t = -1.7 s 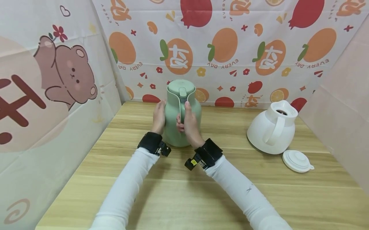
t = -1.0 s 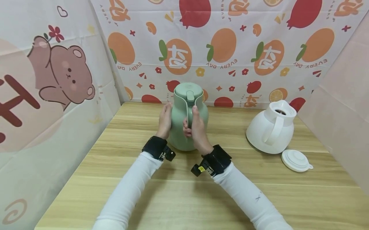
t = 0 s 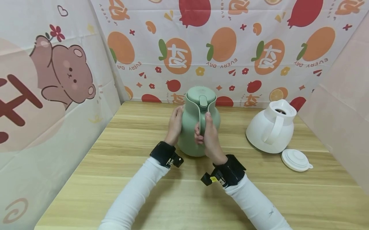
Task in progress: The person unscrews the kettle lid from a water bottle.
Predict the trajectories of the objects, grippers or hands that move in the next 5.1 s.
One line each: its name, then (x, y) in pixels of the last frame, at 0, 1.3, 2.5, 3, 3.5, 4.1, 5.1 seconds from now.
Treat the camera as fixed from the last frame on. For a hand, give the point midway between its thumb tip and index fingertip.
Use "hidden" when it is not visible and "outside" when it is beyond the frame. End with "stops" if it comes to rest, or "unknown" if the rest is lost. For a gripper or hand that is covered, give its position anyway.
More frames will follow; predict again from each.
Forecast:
green thermos kettle: (198, 127) (210, 133) (216, 136) stops
green kettle lid with gray stopper: (201, 95) (214, 101) (222, 104) stops
left hand: (173, 106) (184, 110) (190, 113) (192, 109) (221, 110) (222, 111) (224, 109)
right hand: (193, 123) (207, 130) (215, 136) stops

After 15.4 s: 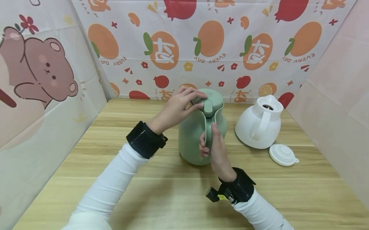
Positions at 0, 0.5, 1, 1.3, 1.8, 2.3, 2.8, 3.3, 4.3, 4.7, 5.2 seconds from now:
green kettle lid with gray stopper: (208, 99) (209, 99) (209, 98) (209, 98) (209, 98) (209, 99) (210, 95) (180, 74) (147, 122) (150, 135) (154, 140)
left hand: (195, 102) (202, 104) (195, 101) (197, 102) (204, 103) (216, 101) (216, 91) (170, 56) (128, 114) (130, 127) (132, 133)

